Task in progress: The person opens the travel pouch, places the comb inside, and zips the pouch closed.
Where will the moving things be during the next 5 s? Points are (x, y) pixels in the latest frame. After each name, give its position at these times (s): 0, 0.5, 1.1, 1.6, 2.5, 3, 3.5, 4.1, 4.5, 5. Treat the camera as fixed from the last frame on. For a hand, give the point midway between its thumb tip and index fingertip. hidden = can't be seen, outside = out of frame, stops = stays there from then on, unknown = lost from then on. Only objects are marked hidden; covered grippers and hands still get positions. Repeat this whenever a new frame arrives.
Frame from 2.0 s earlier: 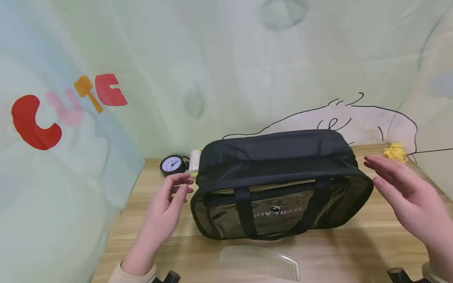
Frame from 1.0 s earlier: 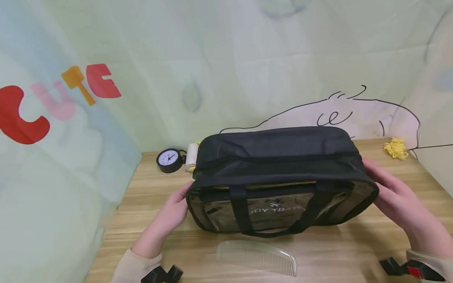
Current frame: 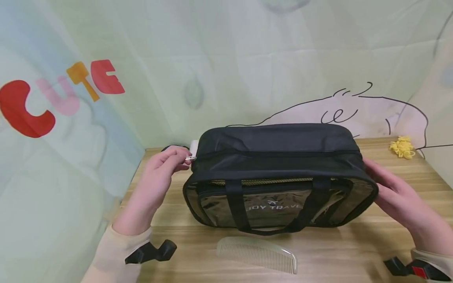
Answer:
black travel pouch with clear front: (279, 178) (279, 177) (280, 177) (277, 177) (270, 177) stops
pale translucent comb: (257, 254) (257, 254) (257, 254) (257, 254) (257, 254) (257, 254) (257, 251) (253, 249) (257, 262) (289, 213)
left hand: (181, 157) (200, 146) (220, 143) (258, 145) (324, 146) (291, 217) (263, 274) (256, 253) (256, 261) (278, 208)
right hand: (354, 171) (354, 170) (353, 170) (348, 171) (344, 170) stops

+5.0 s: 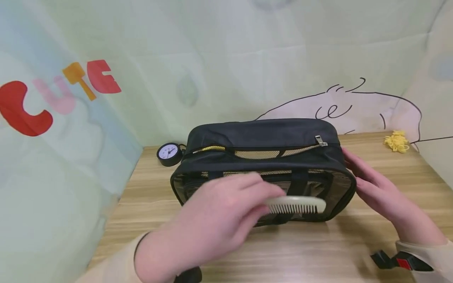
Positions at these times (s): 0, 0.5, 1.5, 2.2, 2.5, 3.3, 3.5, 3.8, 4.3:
pale translucent comb: (277, 204) (258, 132) hidden hidden hidden hidden hidden hidden hidden
left hand: (266, 200) (252, 132) (298, 150) (298, 149) (300, 150) (303, 148) (303, 147) (300, 146) (267, 134)
right hand: (336, 164) (335, 164) (334, 163) (333, 163) (333, 163) (318, 141) stops

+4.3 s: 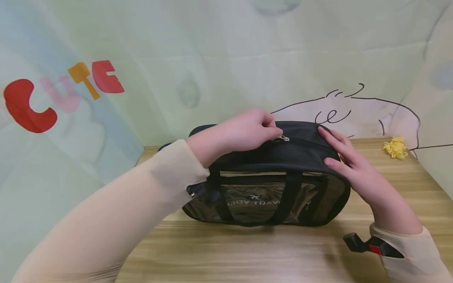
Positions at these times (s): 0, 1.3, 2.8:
left hand: (264, 137) (193, 134) (170, 168)

